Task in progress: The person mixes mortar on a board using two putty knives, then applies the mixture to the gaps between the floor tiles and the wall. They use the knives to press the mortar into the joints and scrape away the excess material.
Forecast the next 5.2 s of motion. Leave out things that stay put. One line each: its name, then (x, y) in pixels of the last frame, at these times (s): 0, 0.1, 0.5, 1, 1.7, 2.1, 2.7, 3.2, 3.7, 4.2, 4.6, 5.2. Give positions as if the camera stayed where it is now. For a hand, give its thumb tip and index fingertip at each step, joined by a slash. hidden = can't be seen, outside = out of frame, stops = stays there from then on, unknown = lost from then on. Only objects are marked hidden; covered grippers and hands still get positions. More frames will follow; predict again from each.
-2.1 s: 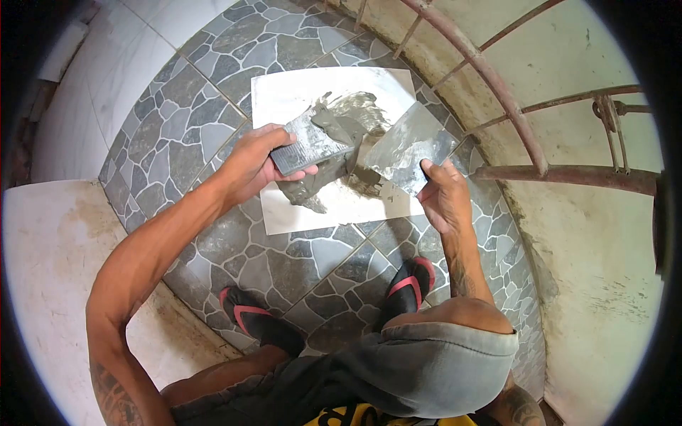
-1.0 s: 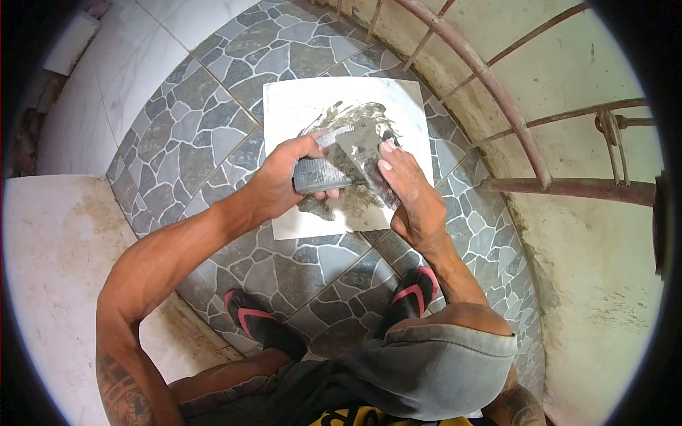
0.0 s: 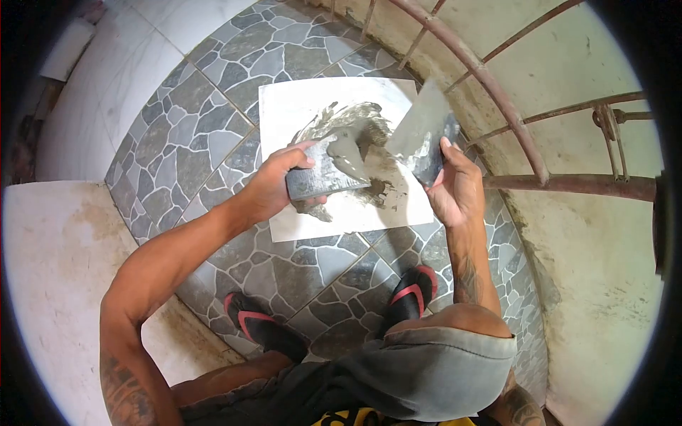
small ribbed putty knife: (328, 167) (334, 168) (346, 156) (339, 153) (346, 148) (343, 149) (342, 162) (351, 142) (378, 136) (363, 92) (306, 23) outside
wide flat steel putty knife: (423, 133) (415, 135) (393, 137) (441, 125) (416, 186) (437, 142) (387, 171) (427, 147) (415, 103) (387, 46) outside outside
left hand: (309, 160)/(330, 147) (313, 162)/(334, 144) (321, 148)/(348, 130) (316, 142)/(341, 132) (320, 137)/(349, 128) (319, 138)/(340, 124) (324, 151)/(348, 141) (330, 133)/(349, 120) (359, 133)/(377, 125) (342, 90)/(356, 88) (284, 25)/(304, 26) outside
right hand: (446, 139)/(433, 127) (435, 141)/(421, 133) (399, 146)/(387, 142) (435, 153)/(442, 141) (397, 191)/(406, 159) (435, 170)/(435, 192) (392, 198)/(388, 153) (430, 169)/(425, 161) (415, 127)/(404, 119) (393, 121)/(383, 117) (382, 65)/(377, 85) outside/(230, 12)

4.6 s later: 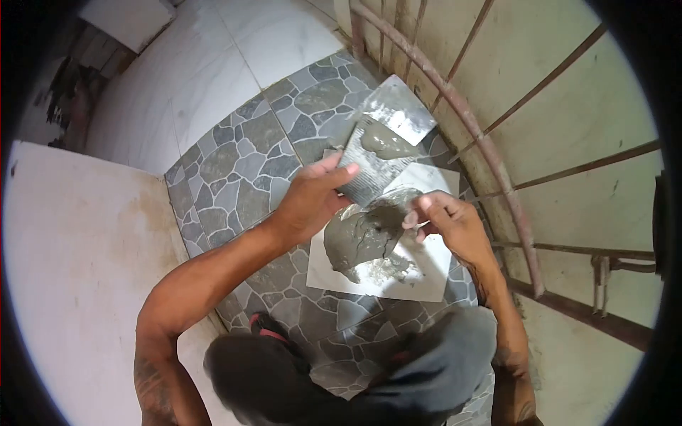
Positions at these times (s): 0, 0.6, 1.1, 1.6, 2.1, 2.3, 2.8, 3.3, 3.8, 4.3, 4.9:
small ribbed putty knife: (373, 160) (305, 112) (288, 94) (320, 80) (321, 75) (330, 71) (338, 95) (331, 91) (337, 98) (333, 91) (331, 93)
wide flat steel putty knife: (396, 111) (316, 47) (290, 60) (278, 80) (269, 80) (292, 65) (338, 24) (340, 27) (348, 35) hidden hidden
left hand: (356, 166)/(371, 155) (275, 127)/(298, 113) (269, 99)/(286, 98) (258, 96)/(261, 85) (261, 65)/(268, 67) (294, 45)/(295, 48) (339, 30)/(341, 29) (341, 37)/(343, 35) (341, 40)/(345, 38) (342, 42)/(344, 43) (331, 46)/(335, 46)
right hand: (422, 204)/(414, 215) (317, 148)/(317, 157) (291, 103)/(289, 103) (326, 81)/(326, 78) (328, 72)/(329, 73) (331, 66)/(338, 72) (342, 91)/(349, 96) (335, 88)/(341, 92) (340, 96)/(347, 100) (339, 89)/(342, 94) (335, 88)/(343, 96)

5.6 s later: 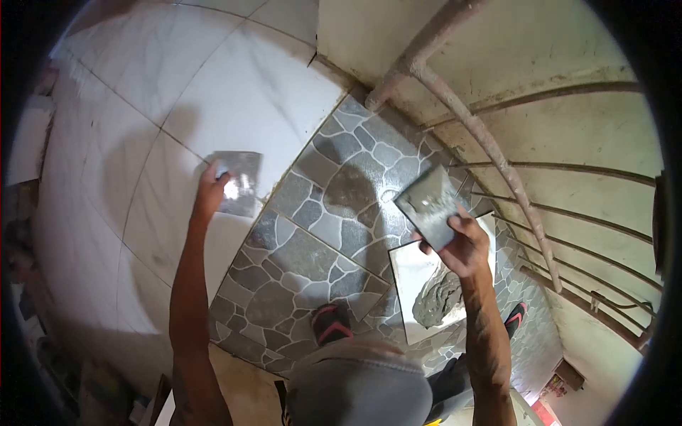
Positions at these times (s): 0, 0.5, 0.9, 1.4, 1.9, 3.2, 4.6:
small ribbed putty knife: (430, 208) (504, 255) (515, 270) (592, 246) (433, 138) outside (299, 68)
wide flat steel putty knife: (237, 183) (246, 175) (254, 168) (265, 158) (235, 214) (104, 143) (252, 13)
left hand: (227, 171)/(225, 162) (307, 82)/(315, 74) (298, 100)/(298, 89) (256, 147)/(255, 138) (218, 214)/(224, 207) (98, 132)/(101, 129) (253, 4)/(243, 12)
right hand: (458, 220)/(432, 193) (524, 281)/(503, 242) (534, 292)/(514, 260) (615, 277)/(581, 243) (480, 156)/(433, 132) outside (294, 68)/(313, 80)

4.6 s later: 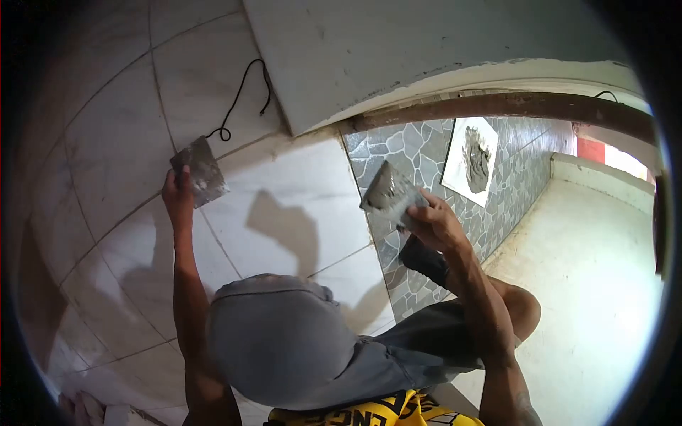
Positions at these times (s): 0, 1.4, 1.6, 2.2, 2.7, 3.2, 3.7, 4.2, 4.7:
small ribbed putty knife: (392, 196) (390, 177) (395, 174) (367, 167) (367, 165) (346, 140) (341, 144) (351, 167) (348, 189)
wide flat steel putty knife: (199, 173) (215, 210) (285, 211) (299, 221) (284, 191) (261, 202) (277, 209) stops
left hand: (189, 167)/(187, 181) (204, 197)/(201, 194) (288, 197)/(275, 196) (311, 225)/(309, 212) (297, 190)/(291, 179) (269, 194)/(258, 189) (287, 202)/(276, 196) stops
right hand: (415, 209)/(399, 191) (404, 181)/(397, 178) (403, 179)/(396, 177) (370, 172)/(364, 173) (366, 173)/(364, 172) (340, 151)/(344, 149) (331, 153)/(336, 149) (346, 182)/(352, 176) (342, 204)/(351, 195)

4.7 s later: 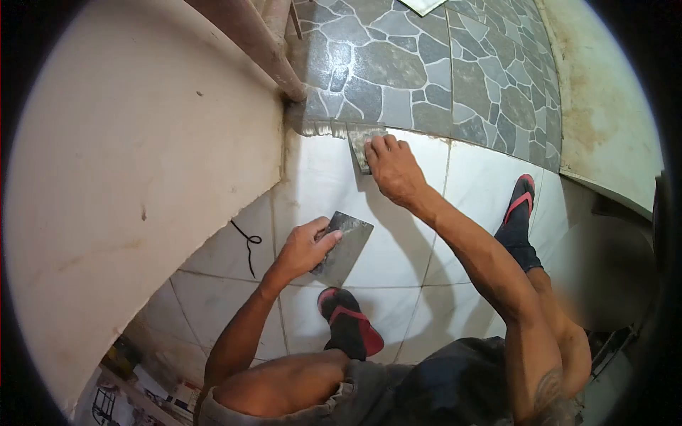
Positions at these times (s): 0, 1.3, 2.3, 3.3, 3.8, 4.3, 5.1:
small ribbed putty knife: (364, 147) (433, 157) (466, 171) (475, 163) (495, 161) (470, 171) (467, 173)
wide flat steel putty knife: (342, 247) (354, 244) (360, 244) (353, 296) (467, 258) (443, 274) (430, 267)
left hand: (336, 234)/(326, 240) (350, 228)/(334, 236) (359, 228)/(347, 235) (346, 285)/(340, 289) (471, 251)/(458, 246) (449, 265)/(434, 265) (436, 256)/(422, 255)
right hand: (378, 164)/(374, 147) (448, 174)/(443, 151) (479, 190)/(474, 167) (487, 180)/(484, 158) (502, 177)/(501, 157) (483, 186)/(480, 174) (478, 185)/(475, 170)

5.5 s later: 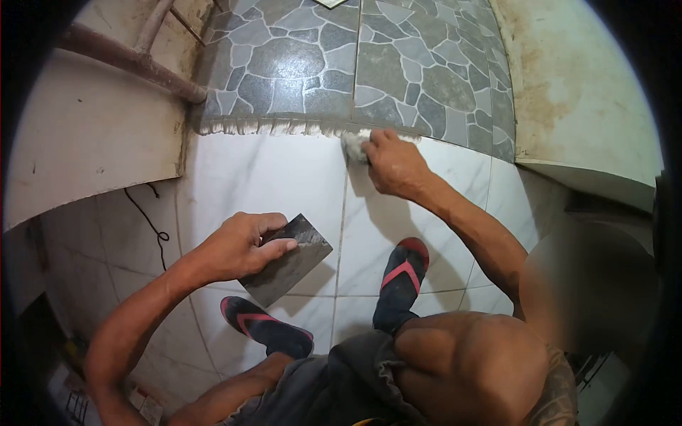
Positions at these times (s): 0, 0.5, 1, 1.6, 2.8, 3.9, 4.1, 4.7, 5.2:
small ribbed putty knife: (356, 148) (355, 136) (375, 152) (202, 123) (377, 132) (421, 152) (431, 145) (452, 159) (466, 166)
wide flat steel putty knife: (286, 260) (287, 263) (279, 265) (260, 310) (290, 269) (291, 259) (295, 257) (302, 260) (302, 267)
left hand: (291, 246)/(282, 243) (293, 249)/(284, 244) (286, 251)/(275, 250) (253, 297)/(244, 304) (296, 251)/(284, 251) (296, 245)/(283, 247) (299, 243)/(284, 246) (308, 244)/(295, 248) (307, 252)/(293, 257)
right hand: (376, 163)/(372, 150) (373, 158)/(366, 142) (401, 162)/(386, 147) (213, 109)/(199, 117) (402, 129)/(384, 132) (427, 177)/(421, 153) (446, 169)/(442, 146) (465, 174)/(462, 154) (475, 185)/(472, 167)

